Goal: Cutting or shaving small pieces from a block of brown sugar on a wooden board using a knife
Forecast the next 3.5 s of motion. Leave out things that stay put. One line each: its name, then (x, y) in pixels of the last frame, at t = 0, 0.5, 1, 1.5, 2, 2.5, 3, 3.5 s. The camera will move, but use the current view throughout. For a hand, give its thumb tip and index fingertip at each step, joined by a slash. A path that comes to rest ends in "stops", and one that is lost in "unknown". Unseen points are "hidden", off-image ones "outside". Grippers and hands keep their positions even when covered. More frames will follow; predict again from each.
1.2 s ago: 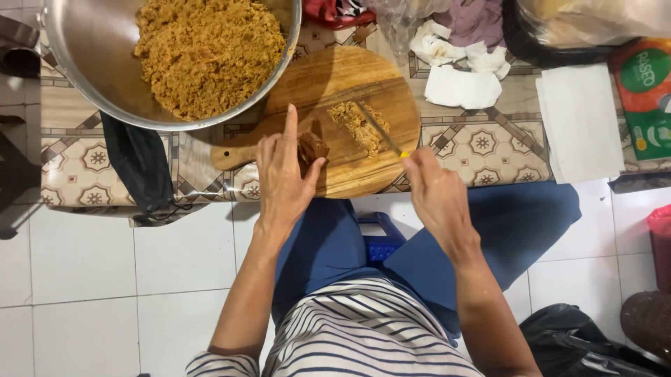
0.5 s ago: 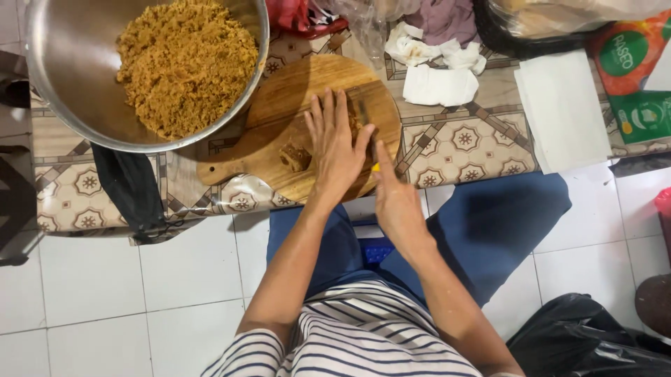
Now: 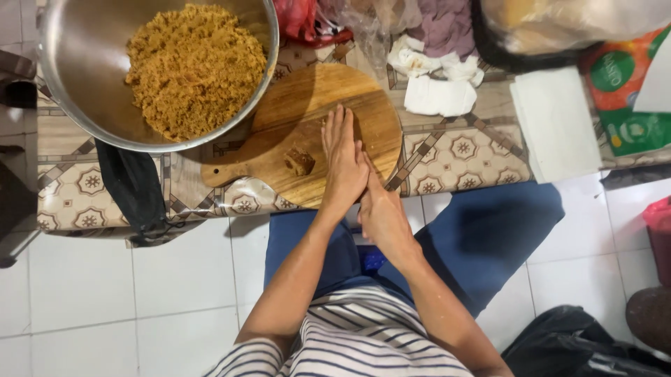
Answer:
knife with yellow handle: (347, 139) (314, 121) (269, 98) (247, 78) (271, 92) (330, 118) (261, 63) (287, 81)
left hand: (358, 149)/(348, 109) (353, 151)/(346, 113) (230, 41)/outside (176, 65)/(137, 37) (168, 64)/(129, 42) (170, 62)/(119, 17) (165, 67)/(131, 40) (166, 67)/(130, 42)
right hand: (364, 197)/(364, 158) (360, 198)/(353, 162) (280, 120)/(259, 62) (281, 101)/(257, 79) (306, 118)/(286, 99) (344, 149)/(336, 117) (273, 73)/(274, 90) (297, 91)/(300, 108)

